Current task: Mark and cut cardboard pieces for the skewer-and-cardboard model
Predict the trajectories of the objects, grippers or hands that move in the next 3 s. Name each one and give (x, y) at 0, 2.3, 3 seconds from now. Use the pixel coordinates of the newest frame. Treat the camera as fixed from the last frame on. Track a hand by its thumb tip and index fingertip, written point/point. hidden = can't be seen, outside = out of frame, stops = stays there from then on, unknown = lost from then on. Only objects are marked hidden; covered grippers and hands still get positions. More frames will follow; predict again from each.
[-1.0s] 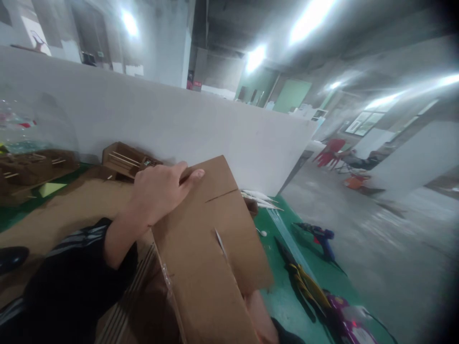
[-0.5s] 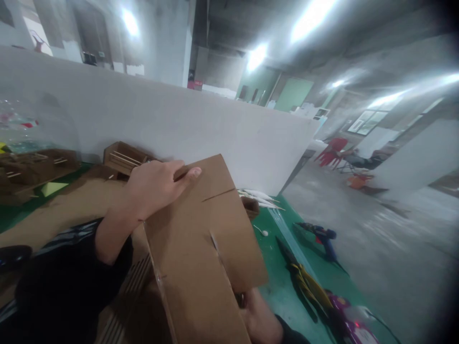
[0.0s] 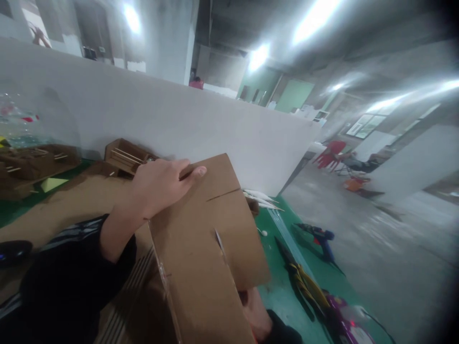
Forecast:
right hand: (217, 308)/(217, 270) (218, 313)/(209, 279) (212, 308)/(206, 292)

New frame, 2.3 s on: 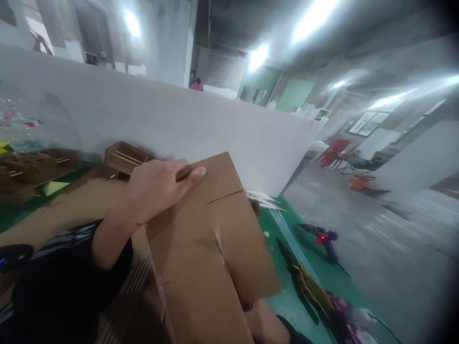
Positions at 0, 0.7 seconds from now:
red-handled scissors: (222, 253) (226, 263)
right hand: (221, 318)/(211, 282) (215, 313)/(209, 296)

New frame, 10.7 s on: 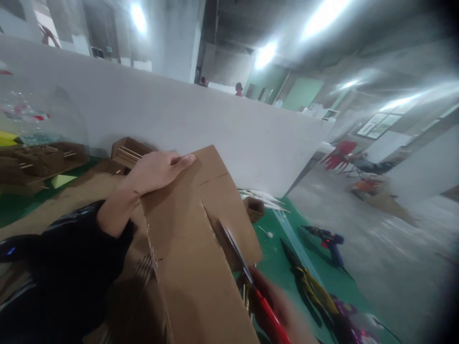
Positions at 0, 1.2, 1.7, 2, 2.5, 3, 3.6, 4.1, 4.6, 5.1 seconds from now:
slit brown cardboard sheet: (199, 245) (200, 245) (198, 238) (199, 245) (202, 246) (204, 246) (205, 253) (202, 255) (200, 251) (203, 253)
red-handled scissors: (251, 282) hidden hidden (261, 284) (245, 280) (240, 272) (238, 271) (229, 273) (228, 276) (231, 279)
left hand: (195, 157)/(182, 171) (193, 155)/(171, 170) (182, 151)/(165, 162) (196, 161)/(175, 173) (201, 166)/(178, 180) (202, 167)/(180, 180) (213, 175)/(191, 185) (213, 178)/(190, 188) (216, 177)/(189, 187) (218, 177)/(192, 188)

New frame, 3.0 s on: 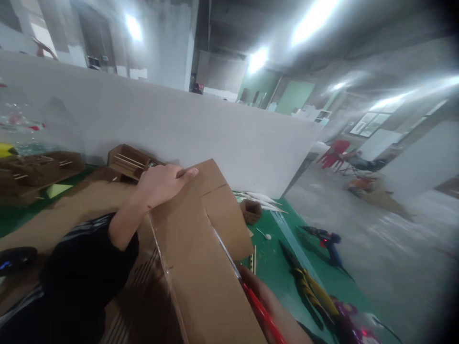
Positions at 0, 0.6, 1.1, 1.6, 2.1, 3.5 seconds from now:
slit brown cardboard sheet: (204, 253) (205, 261) (201, 263) stops
red-handled scissors: (240, 279) (238, 277) (229, 280) (228, 283) (231, 286) (232, 286)
left hand: (199, 173)/(177, 186) (210, 181)/(189, 191) (210, 183)/(187, 194) stops
right hand: (234, 297)/(219, 263) (249, 291)/(221, 266) (213, 289)/(209, 271) (219, 282)/(206, 263) (217, 286)/(206, 271) (216, 275)/(203, 271)

